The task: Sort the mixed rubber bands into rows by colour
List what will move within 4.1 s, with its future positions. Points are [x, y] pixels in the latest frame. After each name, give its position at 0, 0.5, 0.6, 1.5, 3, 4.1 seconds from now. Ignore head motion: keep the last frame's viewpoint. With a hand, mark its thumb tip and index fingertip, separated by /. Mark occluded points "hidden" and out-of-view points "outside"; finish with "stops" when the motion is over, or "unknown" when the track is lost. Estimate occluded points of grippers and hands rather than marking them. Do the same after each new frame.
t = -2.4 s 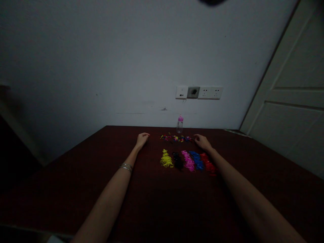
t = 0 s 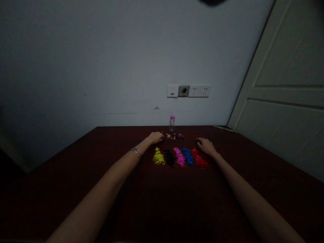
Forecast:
left hand: [162, 141]/[164, 140] [164, 140]/[164, 141] [166, 141]/[167, 143] [170, 141]/[167, 144] [149, 131]/[151, 137] [150, 132]/[151, 137]
right hand: [198, 142]/[195, 140] [198, 142]/[195, 140] [198, 142]/[195, 140] [198, 142]/[196, 140] [185, 136]/[184, 136] [183, 138]/[183, 137]

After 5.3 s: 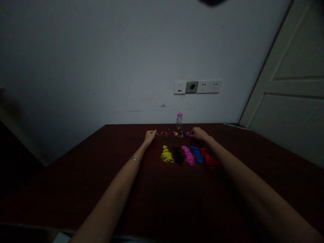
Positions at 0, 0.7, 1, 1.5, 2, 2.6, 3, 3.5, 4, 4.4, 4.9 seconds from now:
black rubber band: [190, 136] [191, 136] [192, 136] [192, 136] [193, 130] [184, 137] [178, 146] hidden hidden hidden hidden
left hand: [156, 130]/[157, 135] [156, 130]/[157, 135] [156, 131]/[158, 135] [156, 131]/[158, 135] [156, 131]/[158, 135] [156, 131]/[157, 135] [156, 131]/[158, 135] [158, 133]/[158, 135] [160, 136]/[160, 136] stops
right hand: [190, 136]/[191, 137] [192, 136]/[192, 137] [193, 135]/[193, 136] [194, 136]/[193, 136] [193, 129]/[194, 127] [185, 136]/[187, 133] [178, 145]/[179, 143] [187, 139]/[185, 137] [198, 139]/[195, 138] [185, 143]/[181, 143] [202, 142]/[198, 141]

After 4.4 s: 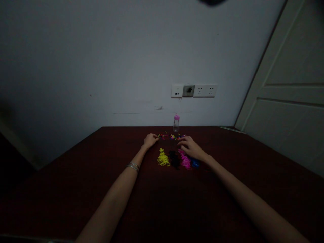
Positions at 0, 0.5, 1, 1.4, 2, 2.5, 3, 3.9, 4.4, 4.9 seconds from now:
black rubber band: hidden [158, 139] [157, 138] [166, 142] [167, 141] hidden hidden hidden hidden hidden
red rubber band: hidden hidden hidden hidden hidden hidden [187, 141] [200, 145] [202, 151] hidden
left hand: [159, 139]/[158, 138] [158, 139]/[158, 138] [157, 136]/[157, 137] [163, 140]/[165, 142] [167, 141]/[164, 144] [158, 134]/[156, 140] [158, 135]/[157, 140] [158, 134]/[157, 140] [158, 134]/[157, 140] [156, 135]/[156, 137]
right hand: [181, 146]/[177, 146] [198, 145]/[195, 144] [201, 142]/[197, 142] [202, 142]/[198, 141] [201, 142]/[198, 141] [197, 143]/[195, 142] [188, 141]/[188, 141] [201, 144]/[201, 146] [204, 151]/[203, 151] [206, 145]/[205, 146]

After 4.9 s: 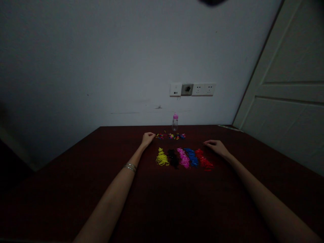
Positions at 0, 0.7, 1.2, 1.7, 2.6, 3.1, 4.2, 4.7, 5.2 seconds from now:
yellow rubber band: hidden [156, 137] [154, 139] [158, 149] hidden hidden hidden hidden hidden
blue rubber band: hidden hidden hidden hidden hidden [185, 138] [188, 146] hidden hidden
left hand: [154, 134]/[155, 136] [155, 138]/[156, 138] [153, 139]/[154, 139] [156, 150]/[157, 150] [150, 134]/[150, 139] [148, 135]/[149, 139] [149, 135]/[150, 139] [149, 135]/[150, 139] [153, 139]/[154, 138]
right hand: [205, 144]/[203, 144] [205, 144]/[203, 144] [204, 143]/[202, 144] [204, 143]/[202, 144] [201, 142]/[197, 142] [186, 139]/[183, 137] [191, 145]/[189, 146] [197, 142]/[193, 140] [199, 142]/[197, 140]

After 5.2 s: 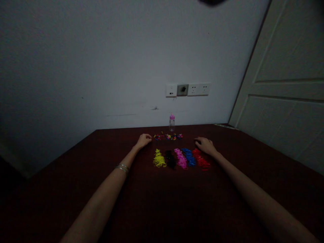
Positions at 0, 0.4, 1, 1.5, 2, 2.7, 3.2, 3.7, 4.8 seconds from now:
blue rubber band: hidden hidden [155, 139] [180, 145] [180, 144] hidden hidden hidden hidden
left hand: [151, 140]/[152, 139] [153, 140]/[155, 139] [153, 139]/[154, 140] [176, 145]/[177, 146] [179, 144]/[180, 144] [155, 132]/[155, 137] stops

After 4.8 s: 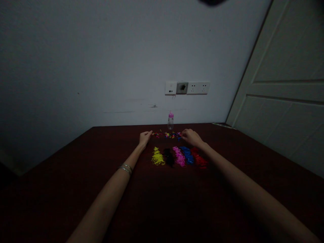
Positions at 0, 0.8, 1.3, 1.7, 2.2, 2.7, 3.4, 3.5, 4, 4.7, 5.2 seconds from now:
blue rubber band: [180, 138] [180, 136] [185, 147] hidden hidden hidden hidden hidden hidden hidden hidden
blue rubber band: hidden hidden hidden hidden hidden [176, 139] [183, 145] [183, 147] hidden hidden hidden
left hand: [153, 130]/[153, 135] [153, 130]/[153, 135] [153, 131]/[153, 135] [157, 132]/[157, 136] [175, 141]/[177, 139] [174, 140]/[175, 139] [180, 146]/[182, 147] [180, 148]/[183, 149] [163, 135]/[162, 138] [150, 134]/[149, 139] [149, 135]/[149, 139]
right hand: [182, 137]/[182, 137] [181, 134]/[181, 136] [187, 146]/[186, 148] [193, 143]/[191, 143] [196, 143]/[194, 143] [196, 143]/[194, 143] [196, 143]/[194, 143] [196, 143]/[194, 143] [196, 143]/[194, 144] [188, 141]/[184, 137] [181, 138]/[177, 136]

